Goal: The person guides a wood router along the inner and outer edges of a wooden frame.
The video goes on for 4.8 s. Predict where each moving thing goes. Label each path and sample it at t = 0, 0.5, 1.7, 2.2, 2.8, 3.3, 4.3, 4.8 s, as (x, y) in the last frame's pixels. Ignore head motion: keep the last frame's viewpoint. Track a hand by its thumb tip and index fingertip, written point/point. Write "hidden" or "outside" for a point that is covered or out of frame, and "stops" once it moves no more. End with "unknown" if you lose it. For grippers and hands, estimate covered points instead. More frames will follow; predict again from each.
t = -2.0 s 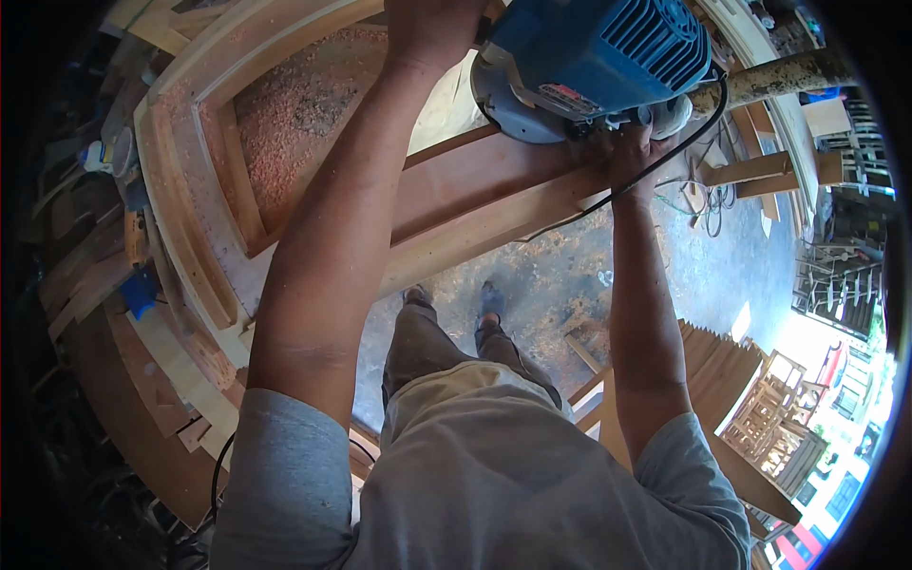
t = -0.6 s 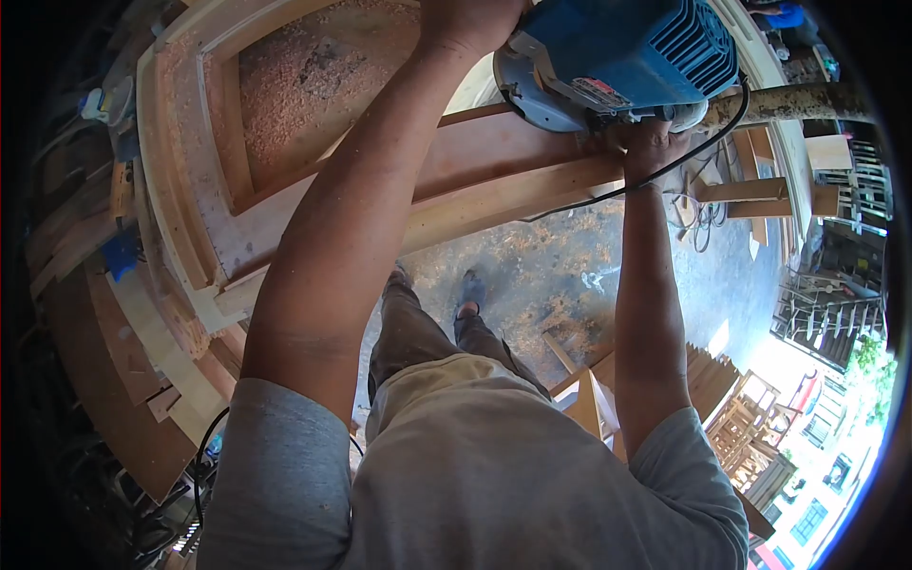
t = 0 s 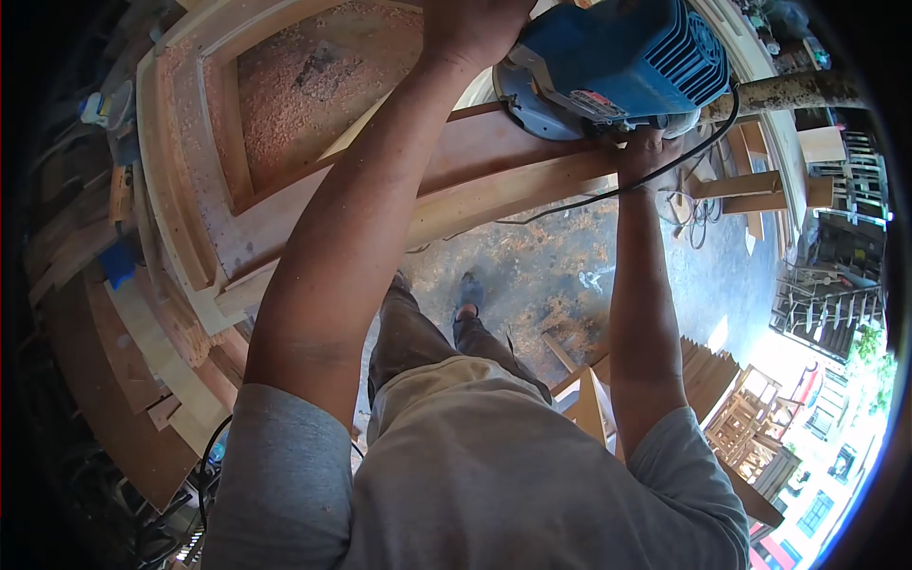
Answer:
blue wood router: (610, 66) (604, 76) (569, 76) (540, 77) (421, 88) (245, 169) (306, 146) (548, 82)
left hand: outside/(523, 11) outside/(510, 22) (454, 15)/(443, 41) (401, 30)/(401, 55) (281, 91)/(300, 102) (179, 201)/(164, 193) (211, 167)/(208, 168) (414, 28)/(414, 52)
right hand: (660, 107)/(659, 97) (655, 109)/(658, 100) (631, 103)/(628, 97) (621, 97)/(609, 91) (527, 90)/(541, 75) (343, 134)/(383, 108) (413, 124)/(446, 94) (611, 98)/(616, 85)

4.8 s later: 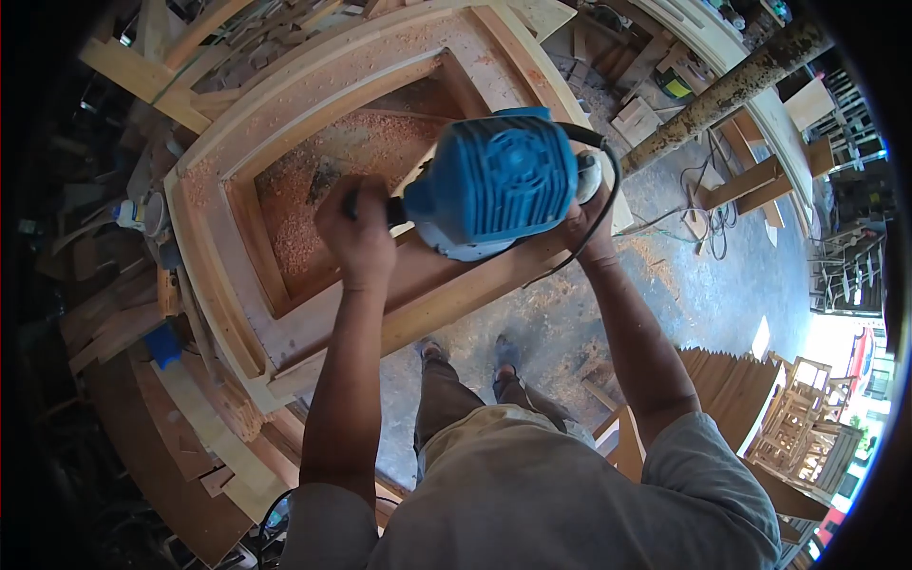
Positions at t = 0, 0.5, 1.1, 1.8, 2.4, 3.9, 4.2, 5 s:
blue wood router: (493, 185) (549, 159) (554, 147) (548, 129) (557, 144) (339, 246) (258, 308) (294, 289)
left hand: (372, 176)/(379, 191) (445, 141)/(447, 166) (449, 127)/(448, 144) (448, 98)/(449, 110) (455, 129)/(456, 149) (255, 294)/(269, 285) (223, 347)/(210, 338) (243, 304)/(232, 293)
right hand: (558, 176)/(563, 158) (613, 164)/(608, 133) (596, 150)/(610, 124) (602, 142)/(607, 127) (603, 141)/(608, 118) (416, 220)/(437, 184) (313, 269)/(331, 233) (367, 258)/(385, 221)

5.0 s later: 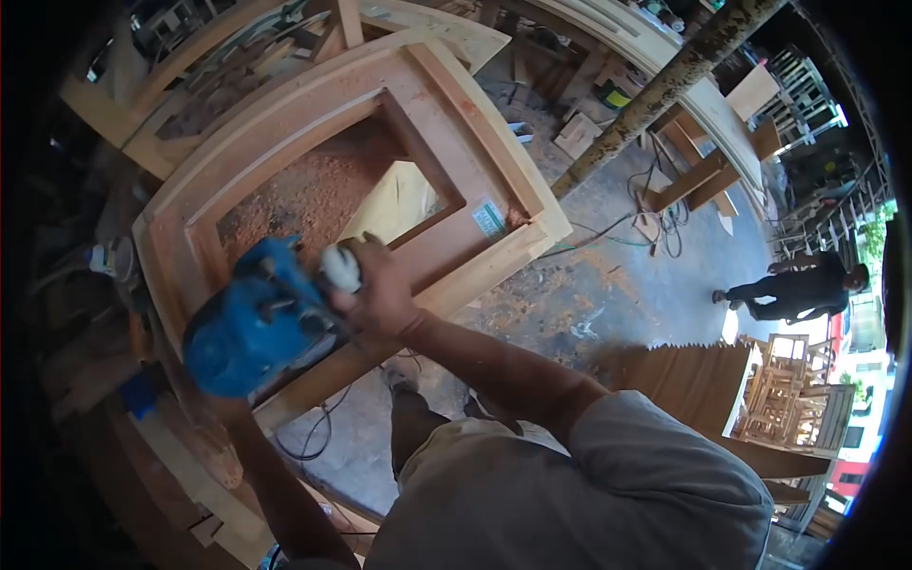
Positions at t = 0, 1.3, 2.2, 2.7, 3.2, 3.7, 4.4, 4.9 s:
blue wood router: (261, 322) (439, 155) (419, 112) (407, 92) (394, 76) (388, 67) stops
left hand: (214, 341)/(202, 331) (343, 157)/(348, 173) (330, 108)/(334, 119) (324, 82)/(328, 92) (308, 62)/(314, 74) (304, 50)/(309, 62) stops
right hand: (324, 287)/(338, 252) (500, 144)/(498, 132) (476, 110)/(487, 104) (469, 87)/(476, 84) (451, 65)/(457, 66) (444, 56)/(454, 60) stops

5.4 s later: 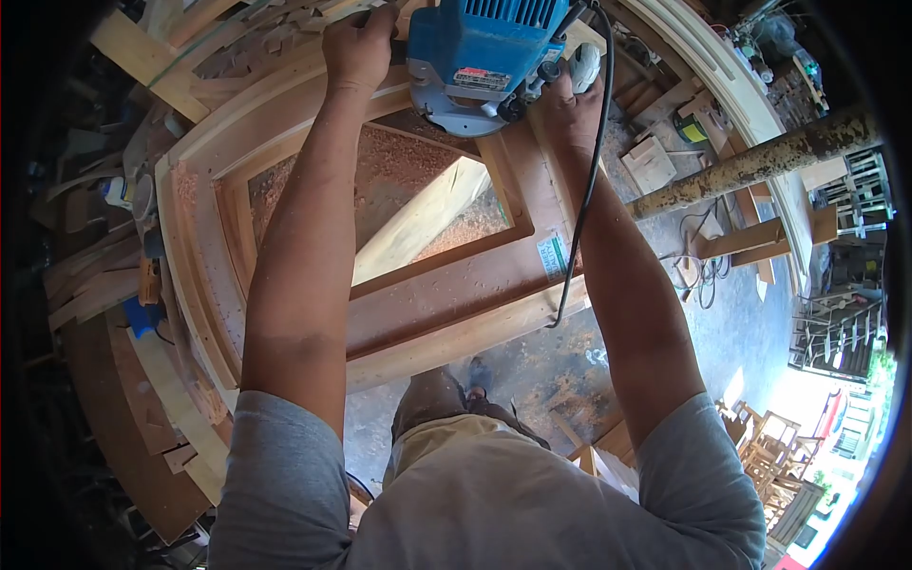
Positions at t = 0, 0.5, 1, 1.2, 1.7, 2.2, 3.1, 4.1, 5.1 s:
blue wood router: (486, 51) (493, 64) (501, 81) (506, 90) (516, 107) (525, 119) (540, 149) (539, 139) (509, 87)
left hand: (386, 8)/(389, 26) (390, 22)/(392, 38) (401, 40)/(401, 56) (400, 51)/(399, 61) (407, 71)/(406, 86) (416, 86)/(413, 106) (432, 126)/(428, 134) (427, 106)/(428, 121) (401, 47)/(403, 61)
right hand: (553, 62)/(564, 64) (561, 76)/(568, 76) (573, 90)/(576, 88) (576, 97)/(576, 95) (585, 117)/(584, 111) (592, 130)/(595, 119) (595, 156)/(606, 136) (603, 157)/(608, 133) (575, 97)/(580, 94)

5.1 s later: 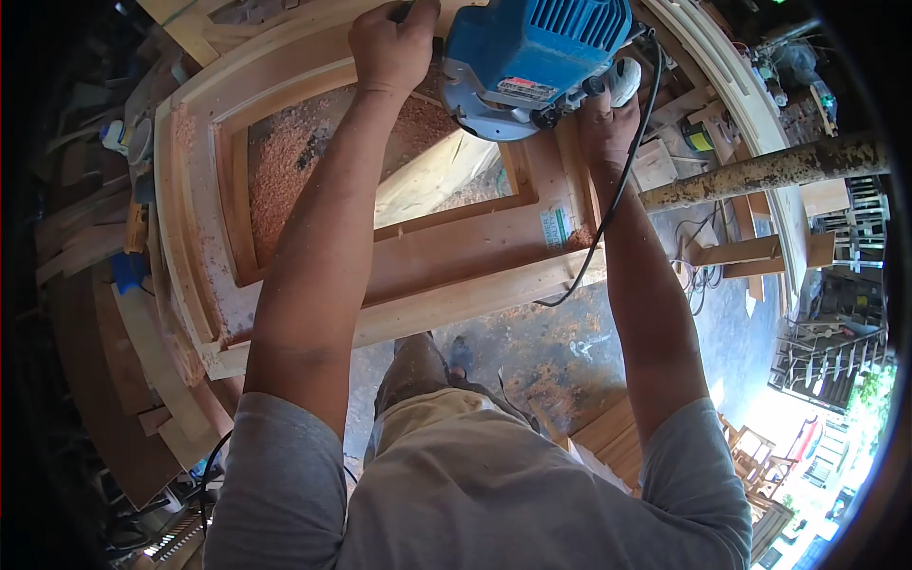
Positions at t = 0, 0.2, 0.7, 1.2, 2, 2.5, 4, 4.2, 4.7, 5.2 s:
blue wood router: (530, 54) (524, 46) (515, 34) (507, 25) (506, 12) (511, 14) (534, 68) (543, 79) (553, 100) (566, 127)
left hand: (429, 0)/(427, 16) outside/(422, 8) outside outside outside outside (438, 13)/(433, 31) (442, 27)/(434, 40) (456, 54)/(449, 72) (465, 83)/(470, 98)
right hand: (594, 73)/(599, 73) (592, 63)/(595, 65) (578, 49)/(586, 48) (574, 32)/(579, 38) (576, 28)/(587, 41) (577, 30)/(584, 37) (603, 83)/(606, 86) (605, 93)/(611, 93) (594, 131)/(616, 101) (608, 146)/(628, 123)

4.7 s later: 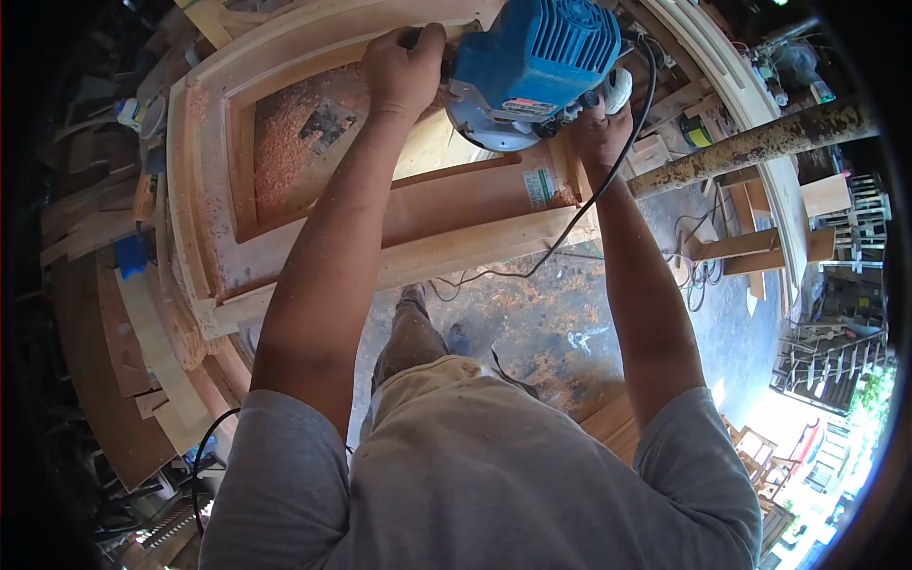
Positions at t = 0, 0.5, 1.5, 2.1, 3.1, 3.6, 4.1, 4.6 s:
blue wood router: (530, 68) (540, 89) (551, 110) (510, 18) outside outside (502, 3) (516, 25)
left hand: (438, 26)/(434, 44) (444, 48)/(450, 63) (454, 57)/(456, 73) outside outside outside outside outside/(425, 1)
right hand: (575, 102)/(593, 72) (586, 111)/(603, 88) (607, 139)/(617, 126) (572, 36)/(570, 43) (558, 1)/(565, 11) (560, 0)/(563, 7) (564, 8)/(565, 19) (576, 29)/(576, 39)

